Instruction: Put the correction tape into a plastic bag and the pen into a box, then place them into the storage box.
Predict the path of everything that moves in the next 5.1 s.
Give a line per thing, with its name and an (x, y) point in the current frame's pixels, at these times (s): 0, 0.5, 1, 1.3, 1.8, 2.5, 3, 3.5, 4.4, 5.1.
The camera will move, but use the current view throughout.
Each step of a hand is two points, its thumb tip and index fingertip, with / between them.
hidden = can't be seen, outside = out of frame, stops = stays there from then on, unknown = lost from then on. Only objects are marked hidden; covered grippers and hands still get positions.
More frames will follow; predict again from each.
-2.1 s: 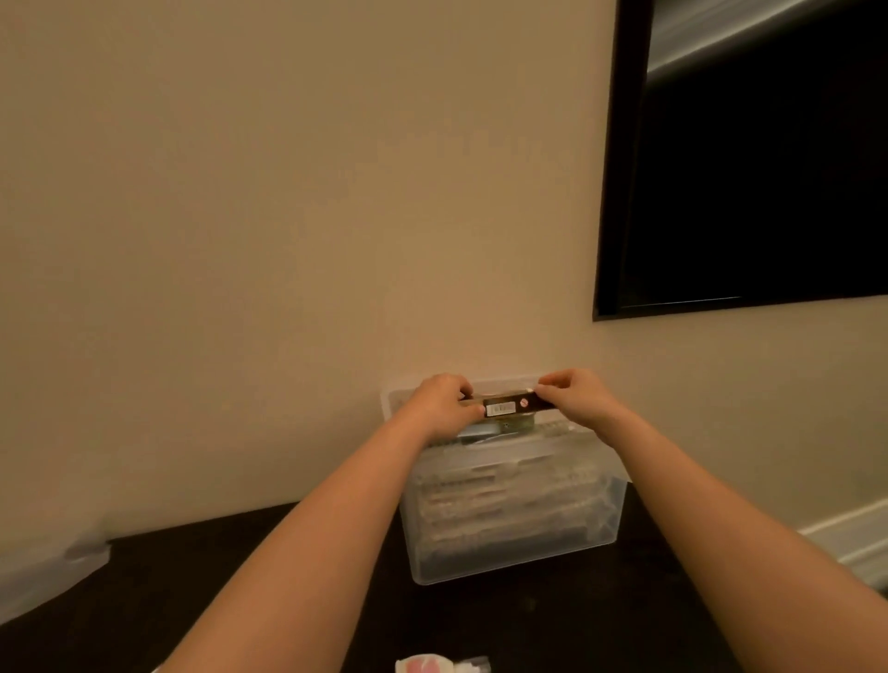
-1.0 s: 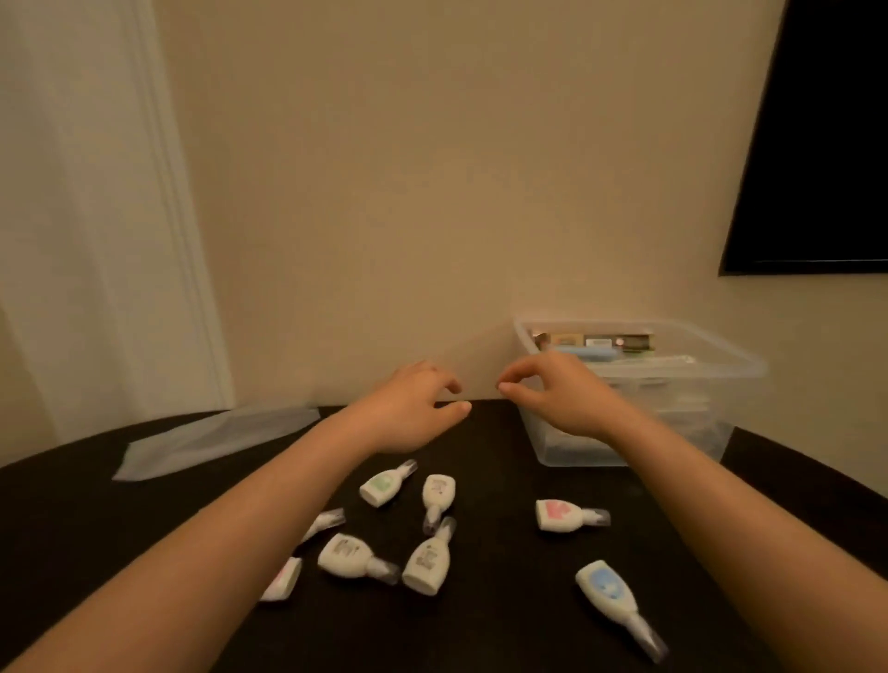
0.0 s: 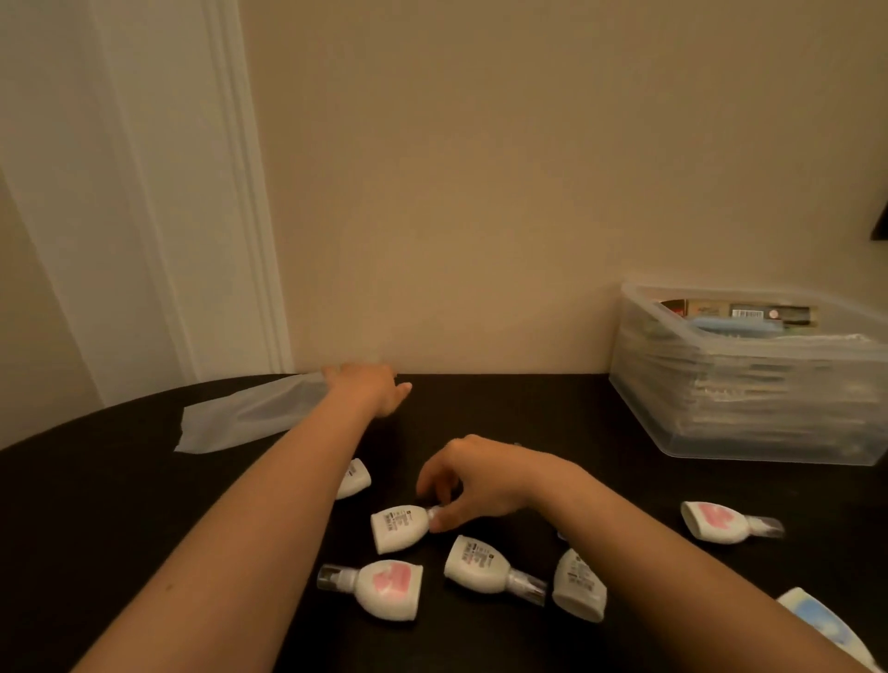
translucent plastic bag: (264, 411) (241, 416) (261, 412) (343, 436) (337, 451) (330, 455) (319, 468) (334, 469) (398, 446) (415, 452)
white correction bottle, pink label: (402, 527) (415, 480) (446, 418) (382, 451) (294, 523) (279, 533) hidden hidden hidden hidden
white correction bottle, pink label: (384, 588) (384, 588) (384, 588) (384, 588) (384, 588) (399, 522) (353, 532) (303, 543) (341, 543) hidden
white correction bottle, printed back: (483, 568) (483, 568) (483, 568) (483, 568) (483, 568) (483, 568) (483, 568) (483, 568) (483, 568) (480, 476)
left hand: (407, 383)/(386, 381) (348, 404)/(325, 387) (338, 388)/(332, 397) (336, 413)/(334, 420) (302, 384)/(299, 407) (313, 437)/(284, 468) (332, 407)/(298, 471) (325, 400)/(310, 460) (379, 408)/(369, 469) (414, 437)/(413, 484)
right hand: (426, 520)/(411, 490) (435, 491)/(438, 484) (466, 440)/(466, 437) (399, 467)/(407, 475) (367, 425)/(341, 408) (375, 491)/(387, 484) (327, 473)/(325, 508) (341, 484)/(336, 487) (467, 482)/(461, 474) (519, 460)/(504, 464)

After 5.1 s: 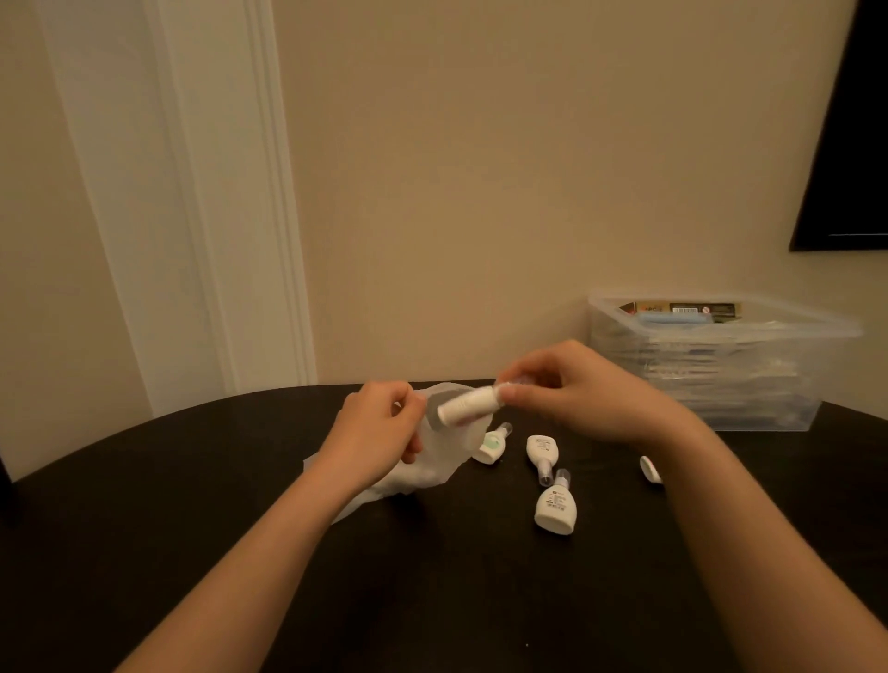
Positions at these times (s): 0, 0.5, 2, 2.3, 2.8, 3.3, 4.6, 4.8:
translucent plastic bag: (423, 451) (425, 455) (425, 466) (418, 463) (416, 456) (423, 458) (378, 450) (389, 452)
white correction bottle, printed back: (469, 405) (449, 412) hidden hidden hidden hidden hidden hidden
white correction bottle, printed back: (556, 506) (556, 506) (444, 422) hidden hidden hidden hidden hidden
white correction bottle, green label: (541, 454) (541, 454) hidden hidden (533, 448) (474, 387) (353, 458) (360, 470)
white correction bottle, green label: (491, 445) (491, 445) (491, 445) (491, 445) (491, 445) (491, 445) (484, 457) (475, 393)
left hand: (423, 389)/(424, 421) (423, 385)/(423, 422) (429, 385)/(426, 429) (415, 376)/(419, 418) (408, 373)/(412, 415) (415, 380)/(416, 421) (371, 352)/(386, 382) (388, 360)/(400, 394)
right hand: (493, 387)/(485, 396) (458, 395)/(452, 392) (441, 408)/(459, 401) (439, 398)/(432, 415) (528, 469)/(536, 437) (499, 352)/(489, 370) (493, 418)/(492, 426) (502, 363)/(496, 373)

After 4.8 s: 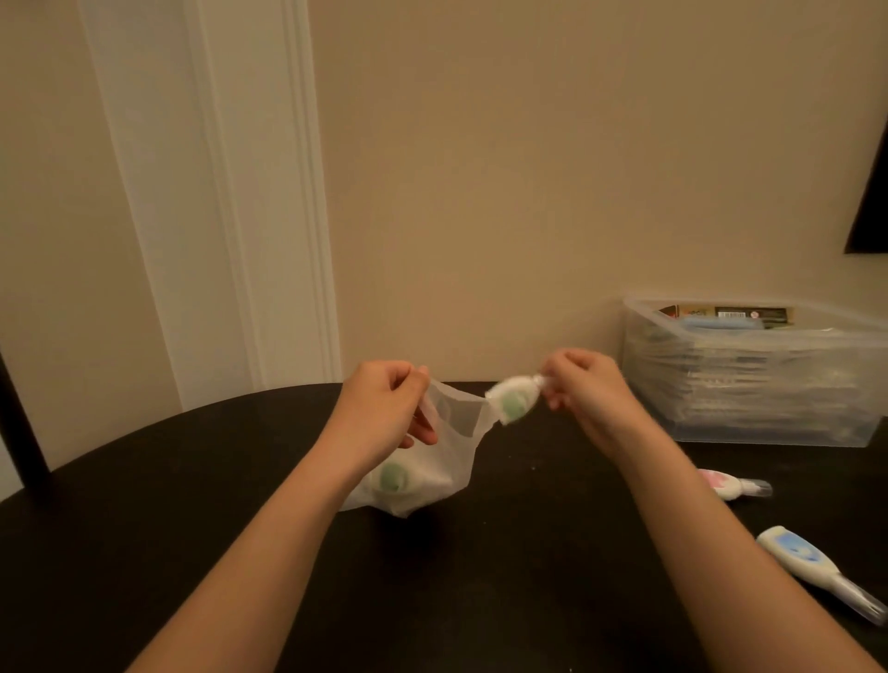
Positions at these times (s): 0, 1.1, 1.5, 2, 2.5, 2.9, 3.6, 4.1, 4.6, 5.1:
translucent plastic bag: (423, 458) (376, 445) (348, 441) (393, 454) (423, 474) (420, 470) (432, 474) (479, 452) (583, 508) (582, 504)
white correction bottle, green label: hidden hidden (406, 448) (493, 428) (476, 417) (456, 424) (483, 442) (504, 457) hidden hidden
white correction bottle, blue label: (805, 561) (805, 561) (805, 561) (805, 561) (805, 561) (805, 561) (805, 561) (805, 561) (798, 564) (692, 425)
left hand: (424, 362)/(435, 398) (328, 341)/(347, 359) (312, 333)/(331, 353) (398, 350)/(394, 389) (441, 373)/(441, 411) (437, 365)/(435, 405) (443, 365)/(443, 406) (474, 336)/(474, 371) (627, 392)/(637, 438) (617, 390)/(624, 436)
right hand: (540, 367)/(533, 378) (475, 377)/(454, 390) (381, 468)/(384, 431) (479, 424)/(486, 394) (473, 377)/(471, 384) (441, 422)/(452, 422) (455, 454)/(469, 485) (551, 333)/(523, 344) (754, 549)/(738, 493) (685, 402)/(666, 409)

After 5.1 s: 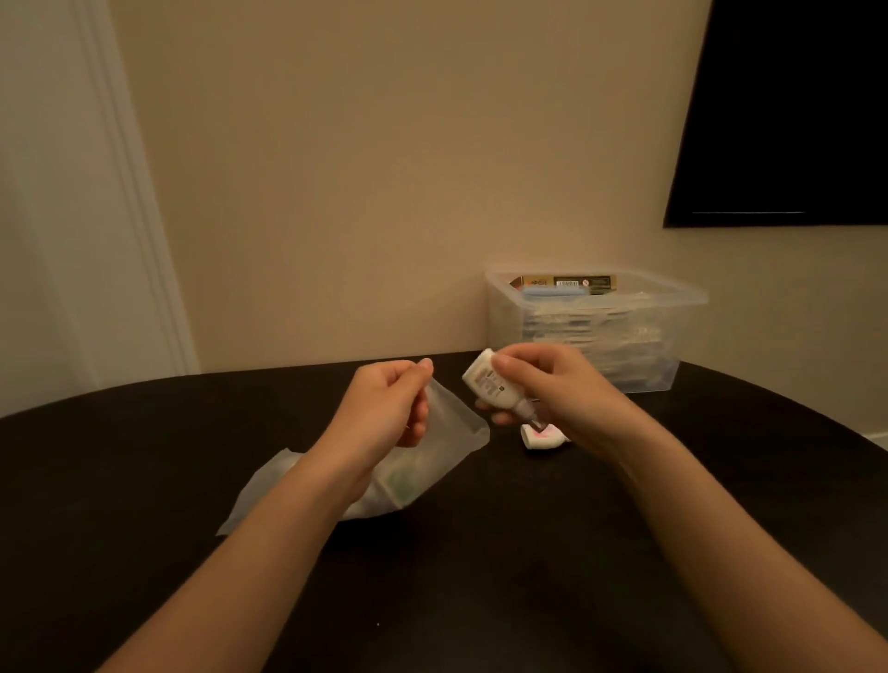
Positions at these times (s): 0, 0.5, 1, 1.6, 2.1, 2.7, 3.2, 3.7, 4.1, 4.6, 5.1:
translucent plastic bag: (391, 469) (367, 436) (362, 421) (292, 409) (208, 330) (236, 379) (298, 375) (372, 399) (459, 297) (603, 213) (646, 247)
white correction bottle, pink label: (544, 437) (544, 437) (504, 375) (356, 412) hidden hidden hidden hidden hidden hidden hidden
left hand: (430, 358)/(427, 401) (393, 325)/(393, 358) (381, 321)/(378, 354) (342, 299)/(337, 329) (285, 224)/(271, 249) (309, 254)/(321, 294) (354, 400)/(352, 373) (417, 385)/(414, 375) (484, 295)/(466, 305) (574, 232)/(554, 257) (614, 248)/(585, 252)
right hand: (487, 364)/(474, 372) (468, 324)/(440, 339) (505, 381)/(504, 377) (405, 323)/(394, 340) (344, 247)/(356, 282) (307, 312)/(313, 333) (369, 301)/(361, 315) (382, 351)/(394, 341) (470, 274)/(471, 268) (625, 203)/(619, 215) (653, 239)/(651, 255)

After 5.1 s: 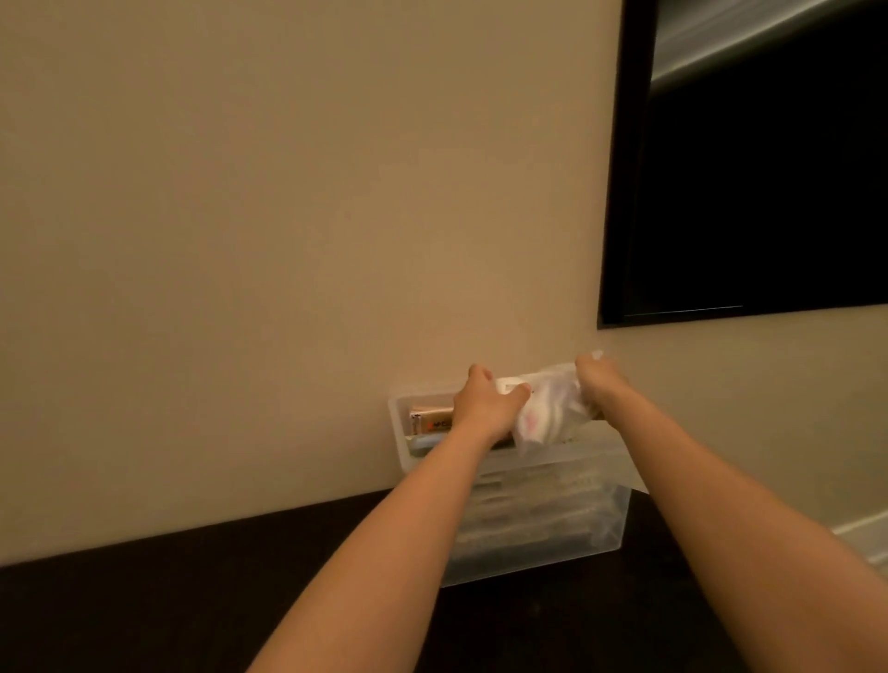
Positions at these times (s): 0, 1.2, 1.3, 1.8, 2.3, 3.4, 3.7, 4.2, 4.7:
clear plastic storage box: (524, 488) (524, 488) (524, 488) (524, 488) (524, 488) outside outside outside outside
translucent plastic bag: (551, 405) (569, 387) (579, 396) (545, 412) stops
left hand: (528, 381)/(497, 383) (586, 395)/(559, 398) (574, 399)/(552, 404) (451, 410)/(403, 400) (410, 418)/(360, 414) outside outside outside outside
right hand: (580, 357)/(582, 371) (570, 369)/(567, 384) (580, 367)/(577, 386) (573, 374)/(573, 387) (540, 376)/(536, 397) (96, 453)/(160, 475) outside/(53, 478) outside outside

